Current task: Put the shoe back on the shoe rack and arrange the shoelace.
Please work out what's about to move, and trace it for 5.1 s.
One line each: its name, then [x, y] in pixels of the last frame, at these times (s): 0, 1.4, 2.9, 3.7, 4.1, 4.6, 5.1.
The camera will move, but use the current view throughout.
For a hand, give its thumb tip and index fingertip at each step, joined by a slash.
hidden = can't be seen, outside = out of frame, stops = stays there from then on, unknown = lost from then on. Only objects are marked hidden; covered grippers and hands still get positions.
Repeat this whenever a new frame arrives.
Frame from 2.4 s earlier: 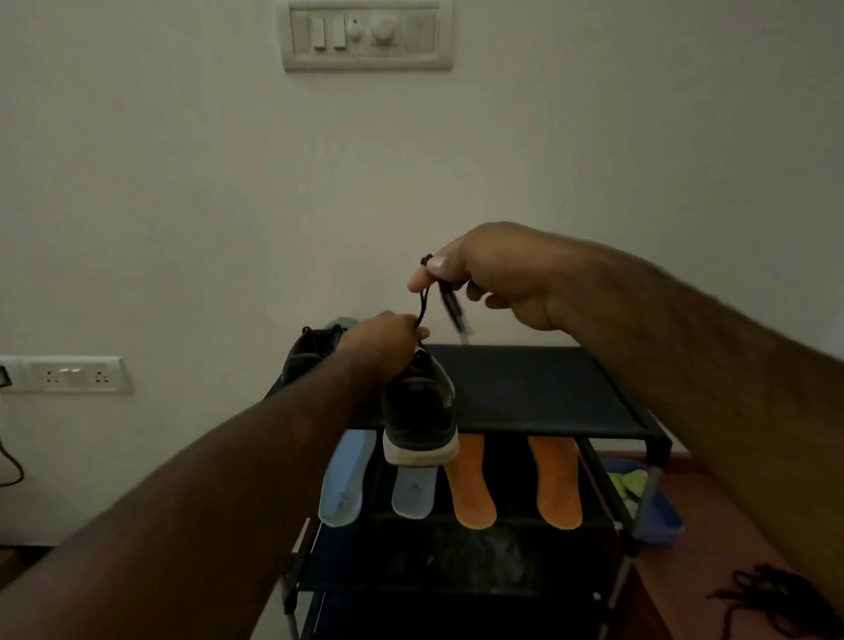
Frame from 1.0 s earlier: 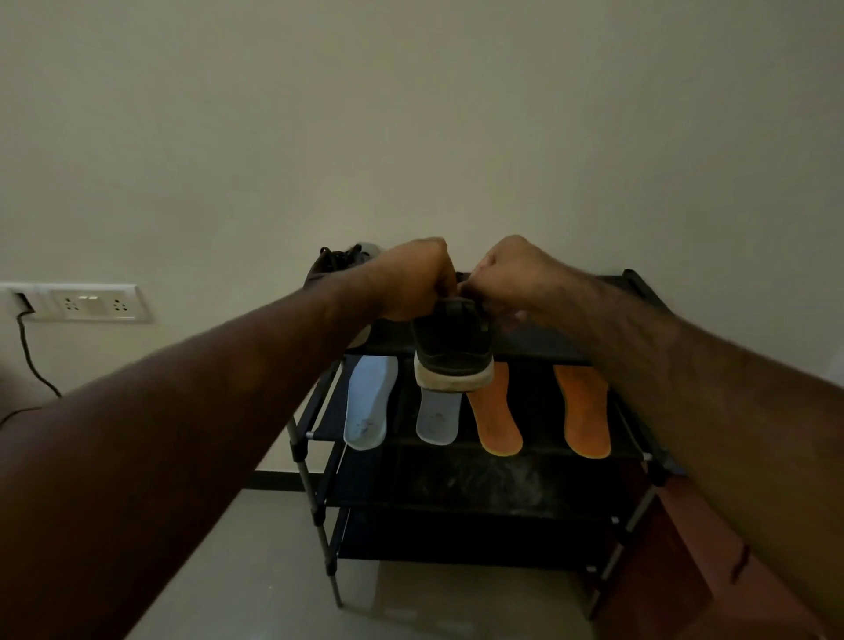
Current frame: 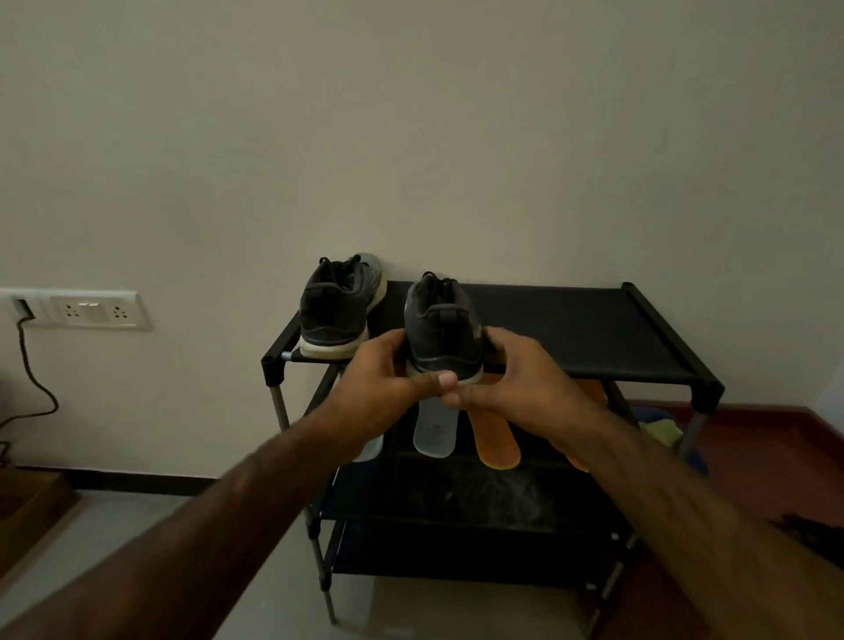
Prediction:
black sneaker with white sole: [443, 329] hidden hidden [430, 294] stops
grey and white sneaker: hidden outside outside [579, 365] [575, 331] [578, 348] [571, 352]
left hand: [450, 376]/[443, 341] outside outside [564, 375]/[536, 370] [560, 315]/[538, 302] [562, 308]/[533, 294] [544, 313]/[529, 297]
right hand: [441, 404]/[451, 346] outside outside [645, 402]/[669, 447] [620, 337]/[635, 366] [584, 297]/[582, 297] [566, 317]/[563, 285]

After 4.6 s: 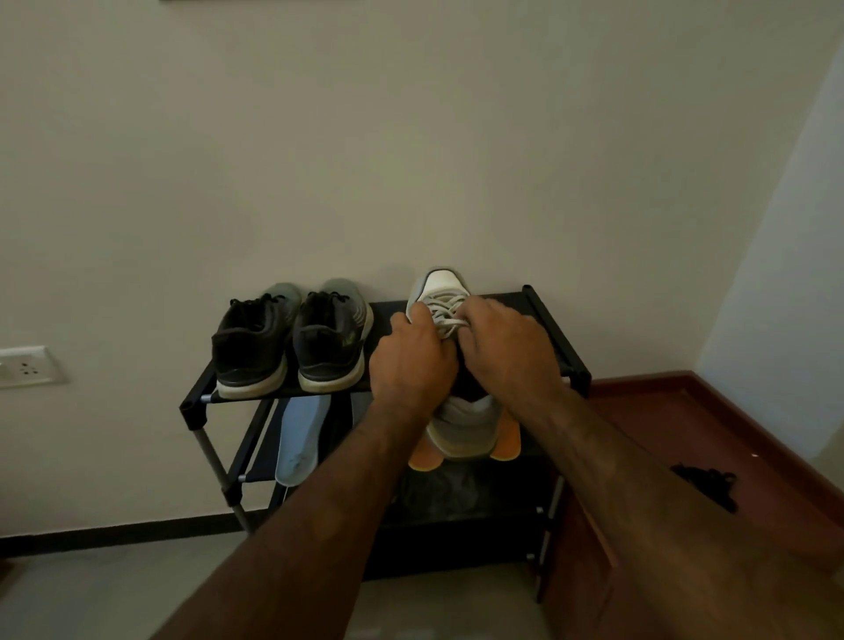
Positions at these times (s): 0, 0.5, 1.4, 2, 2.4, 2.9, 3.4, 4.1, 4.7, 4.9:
left hand: [447, 328]/[424, 318] [436, 333]/[424, 319] [431, 334]/[425, 327] [429, 306]/[419, 319] [416, 291]/[408, 299] [410, 297]/[416, 308] [449, 314]/[440, 320] [425, 312]/[440, 327] [415, 309]/[421, 324] [417, 303]/[421, 319]
right hand: [462, 319]/[463, 317] [450, 337]/[447, 308] [458, 324]/[466, 307] [472, 304]/[473, 327] [479, 304]/[475, 320] [481, 298]/[473, 313] [468, 315]/[470, 311] [476, 283]/[471, 314] [478, 289]/[477, 308] [480, 291]/[482, 308]

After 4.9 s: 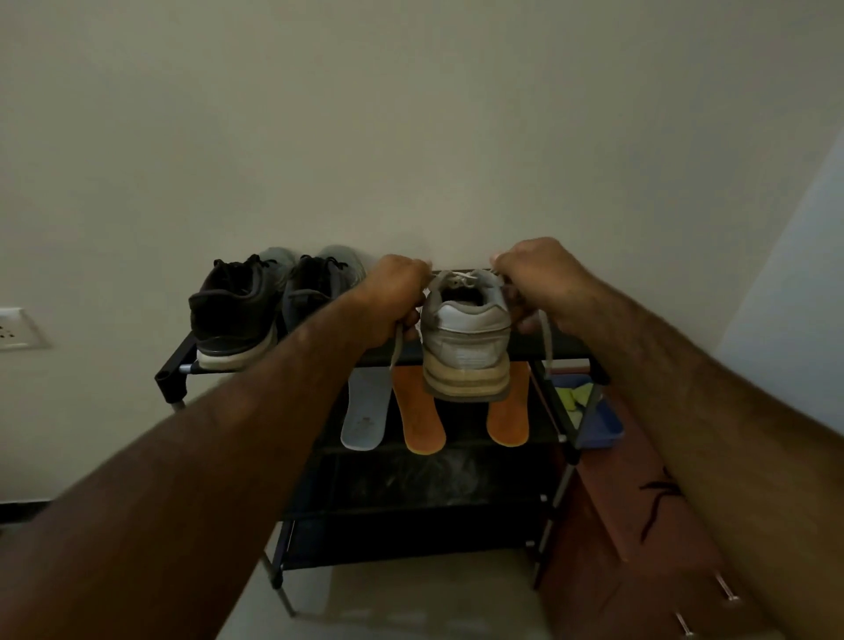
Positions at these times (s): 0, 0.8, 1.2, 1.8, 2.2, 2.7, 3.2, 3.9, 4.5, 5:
grey and white sneaker: [466, 334] [465, 334] [467, 333] [468, 339] [470, 335] [471, 333] [469, 334] [467, 328] [427, 294] [421, 306]
left hand: [425, 270]/[429, 288] [465, 279]/[456, 280] [480, 251]/[468, 268] [461, 267]/[472, 271] [446, 289]/[479, 299] [452, 291]/[479, 294] [459, 292]/[435, 304] [471, 353]/[472, 359] [427, 325]/[417, 314] [442, 560]/[437, 536]
right hand: [497, 259]/[497, 278] [470, 241]/[461, 267] [473, 217]/[458, 242] [488, 304]/[496, 300] [483, 295]/[498, 302] [491, 260]/[469, 248] [472, 303]/[471, 300] [490, 395]/[486, 346] [420, 354]/[435, 313] [467, 554]/[455, 534]

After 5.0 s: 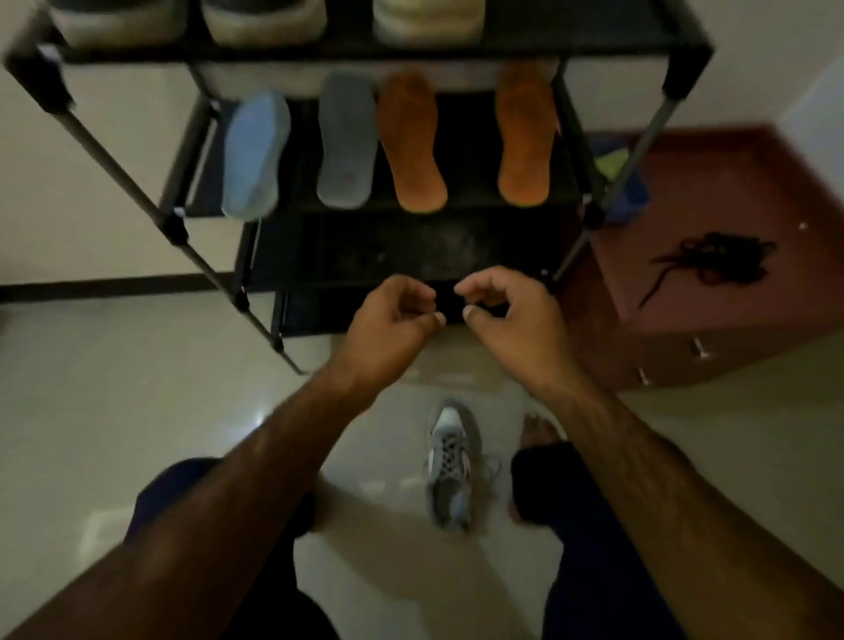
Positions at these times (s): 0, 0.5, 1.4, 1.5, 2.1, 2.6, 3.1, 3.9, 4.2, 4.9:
grey and white sneaker: [450, 467] [446, 449] [438, 448] [440, 434] [530, 332] outside outside outside outside outside
left hand: [442, 316]/[436, 294] [443, 457]/[446, 464] [432, 467]/[416, 461] [432, 456]/[414, 447] [501, 354]/[469, 323] [571, 15]/outside outside outside outside outside
right hand: [468, 311]/[456, 292] [448, 463]/[439, 469] [462, 465]/[466, 461] [466, 454]/[471, 452] [562, 337]/[569, 369] outside/[709, 48] outside outside outside outside

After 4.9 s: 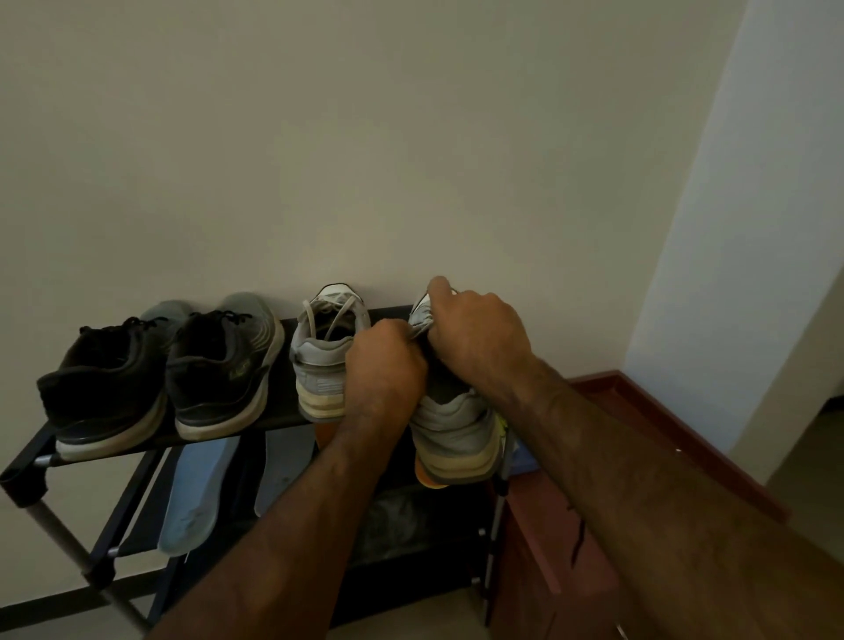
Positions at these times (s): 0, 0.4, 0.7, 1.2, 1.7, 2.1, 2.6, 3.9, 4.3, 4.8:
grey and white sneaker: [451, 392] [448, 381] [451, 382] [452, 374] [460, 382] [460, 377] [462, 371] [459, 378] [462, 378] [452, 366]
left hand: [406, 335]/[414, 350] [424, 318]/[396, 337] [397, 320]/[396, 333] [390, 306]/[402, 326] [457, 326]/[473, 344] [457, 305]/[443, 308] [449, 301]/[438, 313] [440, 340]/[444, 351] [440, 338]/[457, 344] [480, 412]/[455, 378]
right hand: [432, 309]/[439, 292] [437, 315]/[454, 328] [477, 320]/[466, 324] [483, 310]/[480, 320] [459, 317]/[457, 331] [440, 266]/[428, 290] [474, 207]/[465, 226] [471, 322]/[474, 329] [452, 329]/[460, 330] [473, 437]/[464, 383]

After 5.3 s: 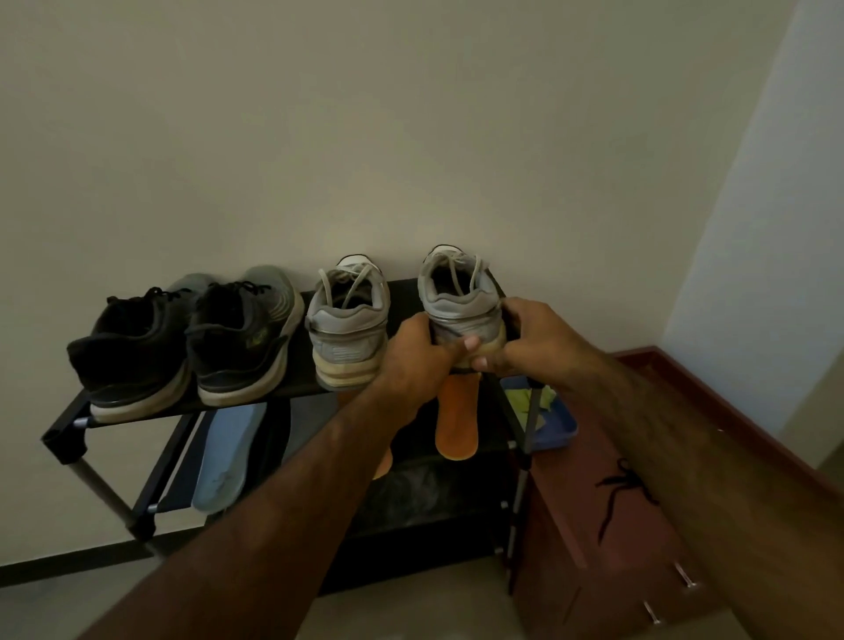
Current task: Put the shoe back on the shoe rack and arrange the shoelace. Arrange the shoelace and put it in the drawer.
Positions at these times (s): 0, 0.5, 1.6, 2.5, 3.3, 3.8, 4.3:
grey and white sneaker: [462, 303] [469, 321] hidden hidden hidden hidden hidden
red-brown drawer with metal knob: [681, 574] [681, 574] [680, 574] [750, 621] [737, 634] outside outside
left hand: [474, 340]/[458, 318] [532, 496]/[518, 471] [690, 609]/[700, 596] outside outside outside unknown
right hand: [470, 373]/[473, 320] [599, 469]/[611, 415] [695, 590]/[685, 581] outside outside outside outside

